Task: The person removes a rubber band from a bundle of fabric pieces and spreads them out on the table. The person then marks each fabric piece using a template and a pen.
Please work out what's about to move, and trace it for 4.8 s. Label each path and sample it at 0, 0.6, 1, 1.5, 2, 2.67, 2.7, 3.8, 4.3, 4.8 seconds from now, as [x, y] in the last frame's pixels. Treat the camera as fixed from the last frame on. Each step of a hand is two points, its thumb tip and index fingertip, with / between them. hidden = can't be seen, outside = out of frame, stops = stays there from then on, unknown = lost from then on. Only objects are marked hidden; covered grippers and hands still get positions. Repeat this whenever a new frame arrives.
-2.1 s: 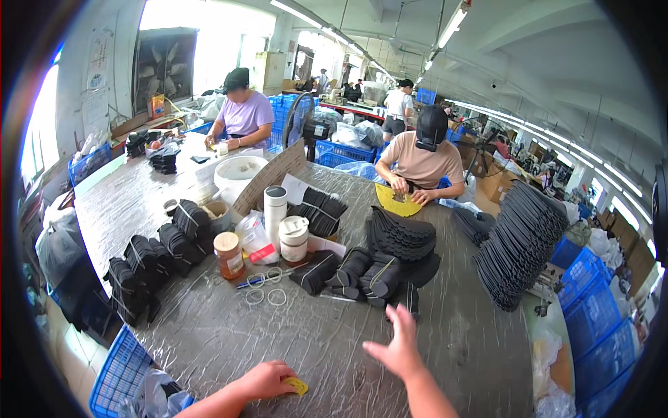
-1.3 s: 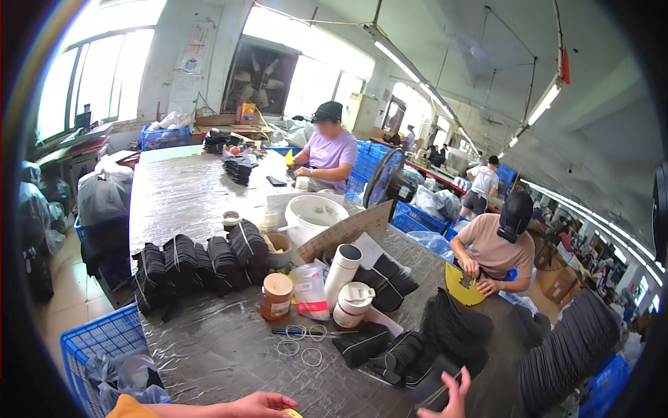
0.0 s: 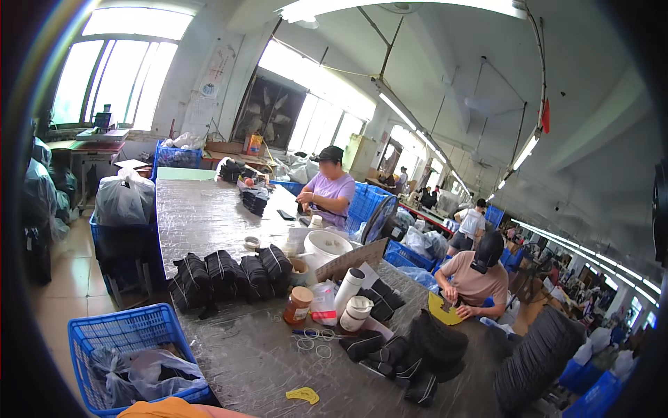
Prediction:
bundle of black fabric pieces: hidden hidden hidden outside outside outside outside outside outside [368, 413]
left hand: outside outside outside outside outside outside outside outside [366, 406]/[376, 387] [382, 413]/[390, 382]
right hand: outside outside outside outside outside outside outside outside outside/[372, 406] outside/[394, 407]

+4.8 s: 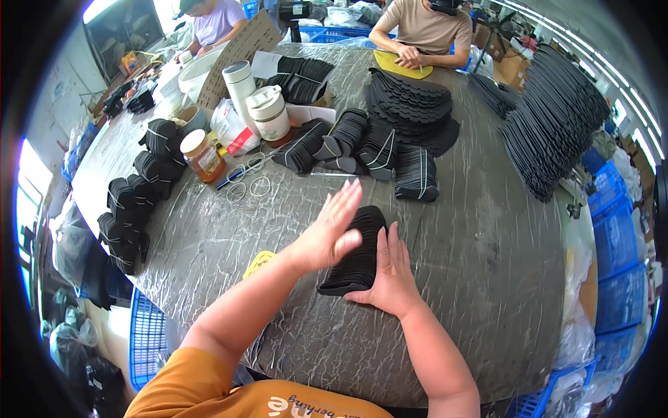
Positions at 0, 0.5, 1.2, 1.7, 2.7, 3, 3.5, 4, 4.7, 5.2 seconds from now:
yellow template: [259, 263] [259, 263] [259, 263] [259, 263] [268, 260] [280, 271] [267, 253] [270, 257] [321, 359] [324, 359]
bundle of black fabric pieces: [355, 252] [356, 256] [356, 256] [356, 256] [340, 279] [339, 290] stops
white marking pen: [334, 175] [334, 175] [334, 175] [334, 175] [334, 175] [328, 175] [317, 206] [349, 350] [339, 374] [335, 375]
curved black fabric piece: hidden [345, 295] [343, 301] [346, 311] hidden hidden hidden hidden hidden hidden
left hand: [371, 246]/[363, 190] [324, 295]/[313, 271] [323, 299]/[314, 286] [320, 308]/[315, 301] [284, 290]/[282, 278] [273, 281]/[263, 266] [261, 269]/[256, 262] [259, 276]/[256, 261] [309, 364]/[312, 349] [314, 365]/[319, 347]
right hand: [349, 298]/[386, 227] [387, 294]/[424, 247] [358, 311]/[368, 299] [376, 306]/[374, 308] [328, 302]/[351, 259] [341, 186]/[342, 180] [332, 212]/[325, 203] [340, 349]/[352, 337] [337, 374]/[341, 362] [337, 374]/[340, 366]

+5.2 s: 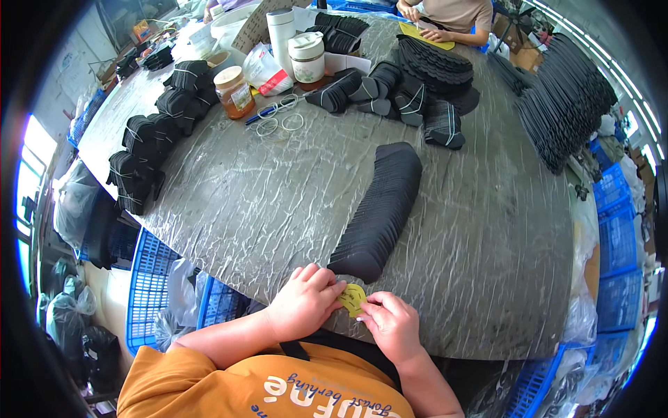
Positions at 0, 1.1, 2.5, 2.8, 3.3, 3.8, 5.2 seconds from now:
white marking pen: [361, 318] [364, 313] [356, 297] [362, 300] [369, 305] [380, 309] [380, 293]
left hand: [338, 307]/[346, 286] [349, 347]/[354, 312] [340, 335]/[353, 311] stops
right hand: [361, 319]/[366, 309] [361, 316]/[365, 303] [351, 296]/[356, 294] [355, 298]/[360, 297] [360, 303]/[366, 300] [368, 306]/[374, 304] [374, 292]/[379, 291]

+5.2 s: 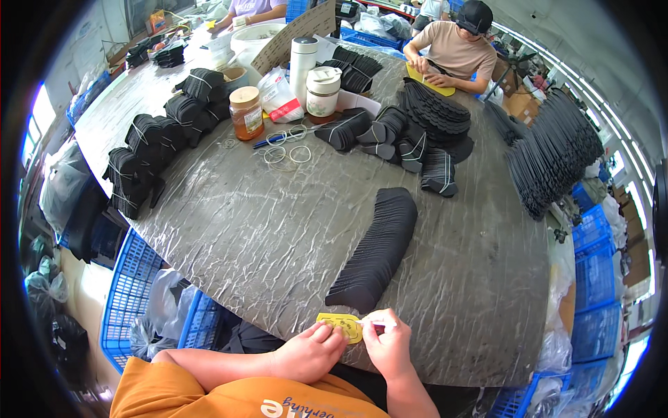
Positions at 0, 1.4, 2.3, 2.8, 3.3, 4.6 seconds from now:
yellow template: [340, 326] [343, 332] [323, 311] [333, 318] [344, 326] [330, 323]
white marking pen: [374, 323] [373, 328] [366, 302] [359, 338] [350, 348] [350, 328]
curved black fabric piece: hidden [352, 324] [436, 311] stops
curved black fabric piece: hidden [348, 300] [348, 300] [350, 328] [350, 331] hidden
left hand: [331, 361]/[346, 338] [327, 331]/[331, 320] [309, 320]/[305, 311] [321, 320]/[326, 305] [330, 332]/[341, 316] [335, 366]/[340, 347]
right hand: [366, 321]/[371, 320] [371, 333]/[369, 320] [356, 312]/[373, 294] [347, 349]/[362, 331] [354, 345]/[357, 337] [343, 326]/[348, 322]

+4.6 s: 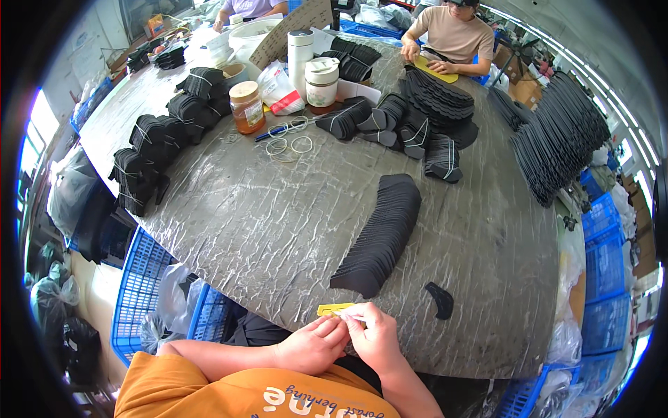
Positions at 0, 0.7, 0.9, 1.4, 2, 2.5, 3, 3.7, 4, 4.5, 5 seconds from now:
white marking pen: [354, 317] [359, 318] [361, 320] [365, 324] [372, 323] [280, 80] hidden hidden hidden hidden hidden
left hand: [339, 356]/[345, 336] [340, 356]/[348, 334] [339, 356]/[349, 333] [339, 356]/[350, 331] [340, 351]/[350, 327] [343, 349]/[348, 324] [350, 339]/[357, 326] [356, 339]/[362, 325] [351, 346]/[356, 332] [353, 341]/[359, 326] [349, 345]/[354, 332]
right hand: [346, 315]/[352, 311] [351, 318]/[358, 314] [355, 319]/[360, 316] [358, 322]/[363, 320] [368, 323]/[373, 320] [295, 74]/[295, 49] [357, 300]/[353, 292] [369, 329]/[363, 314] [368, 322]/[358, 309] [364, 323]/[355, 309] [359, 326]/[350, 313]

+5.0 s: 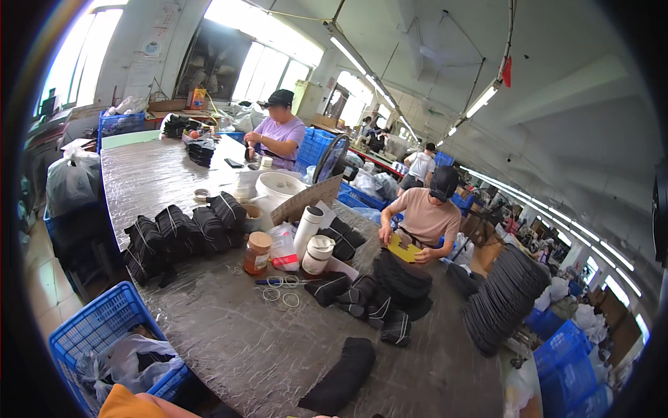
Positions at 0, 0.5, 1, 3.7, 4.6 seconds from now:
white marking pen: hidden [311, 278] hidden hidden outside
right hand: outside [301, 291]/[311, 245] outside/[308, 416] outside outside

